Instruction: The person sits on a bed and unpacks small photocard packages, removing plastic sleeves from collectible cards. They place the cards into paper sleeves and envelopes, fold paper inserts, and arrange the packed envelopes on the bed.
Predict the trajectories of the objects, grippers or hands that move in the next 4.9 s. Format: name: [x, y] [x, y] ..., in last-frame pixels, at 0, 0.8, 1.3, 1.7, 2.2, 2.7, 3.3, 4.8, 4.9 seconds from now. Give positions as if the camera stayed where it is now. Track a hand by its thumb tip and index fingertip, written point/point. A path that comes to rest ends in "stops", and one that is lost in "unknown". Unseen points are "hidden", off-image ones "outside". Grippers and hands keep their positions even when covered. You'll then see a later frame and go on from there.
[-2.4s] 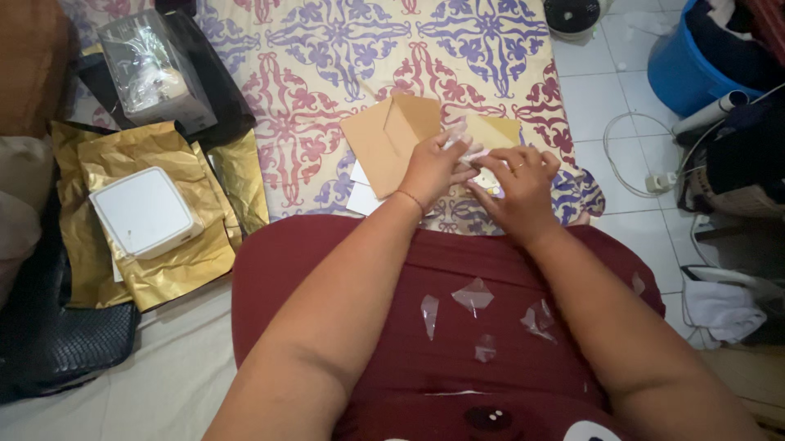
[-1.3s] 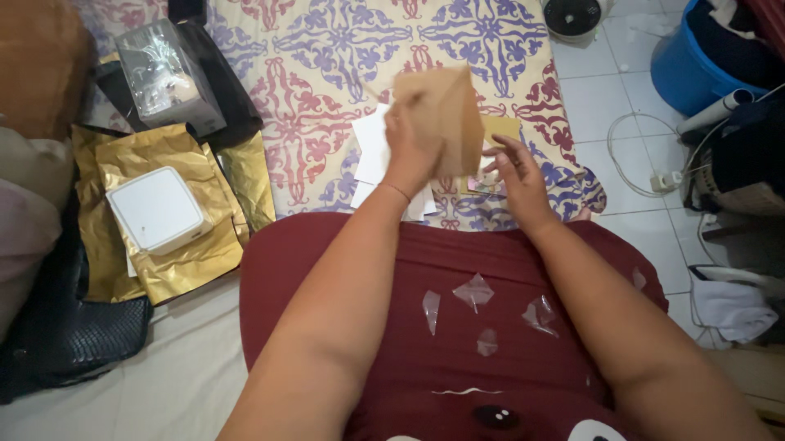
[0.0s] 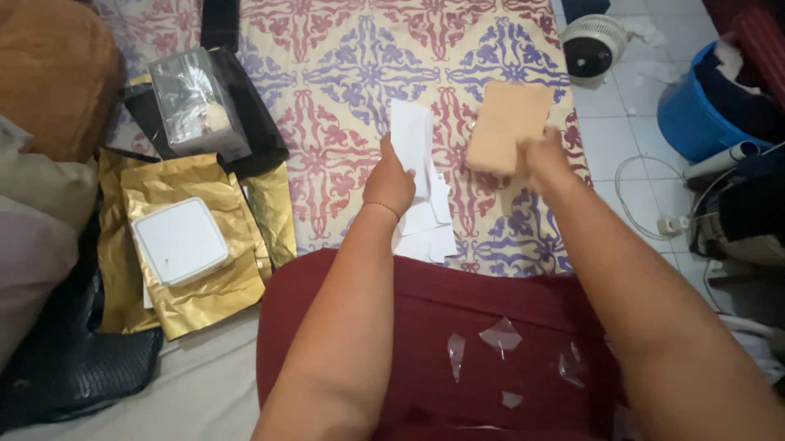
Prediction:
brown paper envelope: [509, 127] [484, 96] stops
plain white envelope: [412, 147] [497, 184] [500, 188] [495, 196] [488, 184] [497, 205] stops
photocard with blue back: hidden hidden hidden hidden [533, 186] [503, 199] [499, 200] [489, 180] [490, 180]
left hand: [409, 174]/[385, 132] [472, 204]/[468, 172] [464, 205]/[467, 186] [463, 210]/[468, 190] [462, 201]/[462, 179] [472, 200]/[465, 171] [482, 196]/[499, 181] [479, 182]/[475, 182] [479, 181]/[476, 179]
right hand: [518, 135]/[533, 118] [516, 196]/[527, 168] [529, 200]/[524, 194] [506, 212]/[502, 202] [540, 193]/[530, 186] [518, 199]/[519, 190] [515, 201]/[516, 194] [519, 205]/[517, 196] [521, 200]/[520, 190]

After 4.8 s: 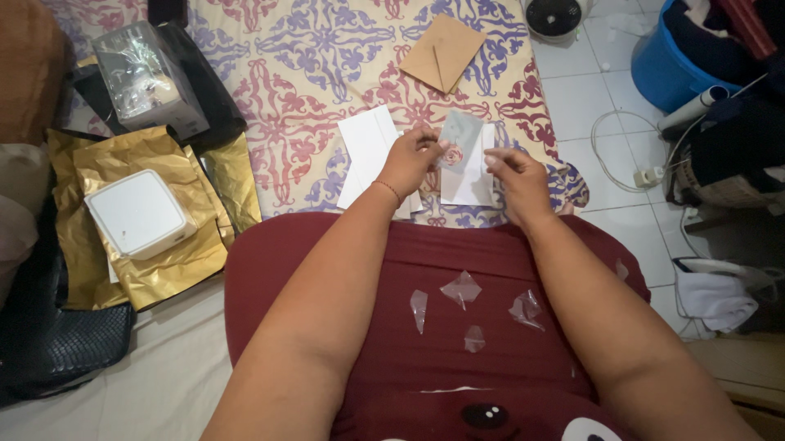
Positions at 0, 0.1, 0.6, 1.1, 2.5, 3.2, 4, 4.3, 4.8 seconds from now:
photocard with blue back: [457, 141] [458, 140] [456, 142] [463, 145] [487, 155] [477, 169] hidden hidden hidden
white envelope with long flap: [369, 138] [369, 138] [369, 138] [369, 138] [369, 138] [370, 137] [471, 143] stops
left hand: [447, 143]/[444, 145] [447, 142]/[444, 141] [446, 144]/[440, 141] [452, 148]/[448, 143] [448, 141]/[445, 129] [371, 141]/[336, 103] [460, 154]/[444, 105] [460, 157]/[450, 109] [457, 154]/[451, 112]
right hand: [489, 163]/[487, 155] [491, 159]/[489, 149] [488, 161]/[485, 152] [487, 163]/[485, 156] [501, 152]/[504, 143] [492, 163]/[494, 150] [489, 156]/[490, 146] [499, 152]/[486, 149] [492, 155]/[488, 155]

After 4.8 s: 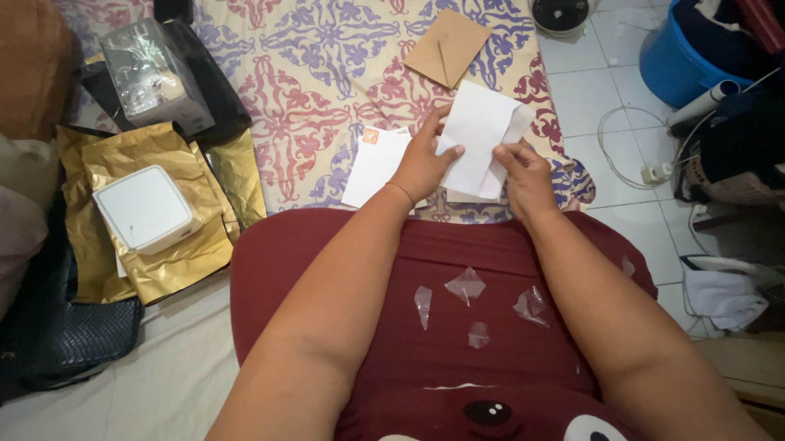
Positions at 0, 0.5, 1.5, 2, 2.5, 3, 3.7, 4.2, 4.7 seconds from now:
white envelope with long flap: [478, 140] [477, 141] [380, 137] stops
portrait photocard with blue back: hidden hidden [486, 138] [493, 160] [474, 138] [457, 131] [477, 148] [502, 132] [487, 146]
left hand: [462, 151]/[455, 108] [439, 137]/[441, 124] [382, 115]/[362, 86] [489, 170]/[487, 148] [467, 144]/[460, 139] [450, 137]/[444, 131] [459, 151]/[457, 147] [437, 129]/[434, 125] [469, 136]/[456, 130]
right hand: [497, 151]/[493, 151] [499, 151]/[497, 148] [509, 144]/[504, 141] [493, 157]/[491, 145] [512, 146]/[507, 148] [516, 150]/[497, 141] [491, 157]/[489, 154] [513, 144]/[515, 138] [502, 149]/[506, 148]

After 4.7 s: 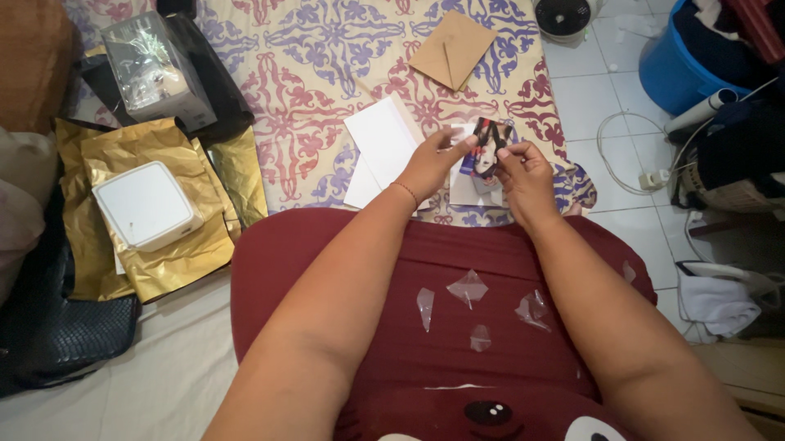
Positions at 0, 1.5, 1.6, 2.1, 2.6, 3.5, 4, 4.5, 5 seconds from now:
plain white envelope: [473, 167] [473, 167] [473, 167] [473, 167] [473, 165] [479, 140] [474, 146] [419, 93] [419, 93]
photocard with blue back: [485, 171] [485, 171] [485, 171] [485, 171] [477, 171] [481, 140] [444, 117] [409, 94] [409, 94]
white envelope with long flap: [385, 138] [383, 129] [353, 105] [317, 111] [319, 103] [364, 68] stops
portrait photocard with blue back: [489, 148] [355, 109] [316, 96] [286, 115] [286, 114] [338, 71] stops
white envelope with orange stamp: [365, 190] [365, 190] [365, 190] [365, 190] [365, 190] [365, 190] [365, 190] [365, 190] [404, 168]
left hand: [471, 139]/[458, 132] [361, 120]/[312, 101] [330, 105]/[284, 95] [401, 147]/[348, 102] [360, 112]/[298, 122] [380, 96]/[355, 82] [481, 148]/[479, 107] [386, 85]/[328, 74] [415, 175]/[378, 117]
right hand: [504, 152]/[508, 151] [492, 160]/[488, 159] [493, 161]/[489, 159] [503, 161]/[513, 149] [478, 182]/[504, 155] [490, 157]/[491, 144] [484, 172]/[483, 141] [485, 166]/[493, 135] [475, 178]/[482, 147]

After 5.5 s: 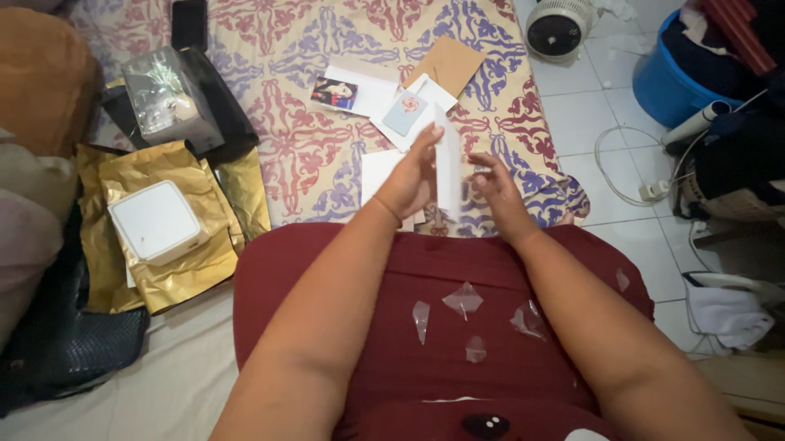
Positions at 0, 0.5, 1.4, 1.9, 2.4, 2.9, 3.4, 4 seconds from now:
white envelope with orange stamp: [446, 163] [478, 178] [478, 152] [485, 156] [484, 169] [471, 151] [475, 179] [475, 179]
left hand: [436, 135]/[450, 131] [475, 197]/[451, 131] [468, 175]/[471, 135] [456, 159]/[442, 129] [444, 164]/[445, 154] [443, 162]/[445, 151] [451, 165]/[445, 147] [468, 172]/[467, 179]
right hand: [476, 180]/[472, 160] [484, 172]/[490, 162] [482, 176]/[492, 164] [494, 173]/[496, 157] [486, 183]/[485, 170] [492, 167]/[490, 159] [489, 173]/[495, 171] [488, 170]/[494, 163]

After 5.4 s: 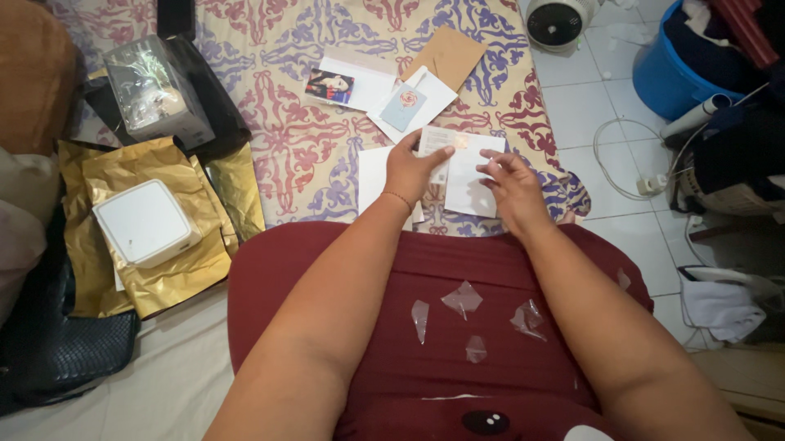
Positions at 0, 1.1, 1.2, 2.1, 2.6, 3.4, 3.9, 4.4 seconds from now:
purple-bordered photocard: [435, 153] [469, 167] [471, 167] [524, 146] [486, 157] [476, 177] hidden hidden
second white envelope with orange stamp: [378, 181] [378, 181] [378, 181] [378, 181] [378, 181] [391, 170] [457, 167] [460, 173]
left hand: [453, 150]/[438, 129] [469, 157]/[470, 160] [471, 161]/[472, 167] [430, 135]/[432, 137] [456, 145]/[455, 141] [391, 148]/[358, 97] [457, 149]/[444, 112] [455, 155]/[450, 144]
right hand: [492, 166]/[491, 161] [483, 177]/[478, 172] [484, 177]/[481, 175] [534, 148]/[530, 142] [501, 159]/[497, 155] [484, 172]/[492, 150] [483, 173]/[495, 151] [470, 187]/[464, 179]

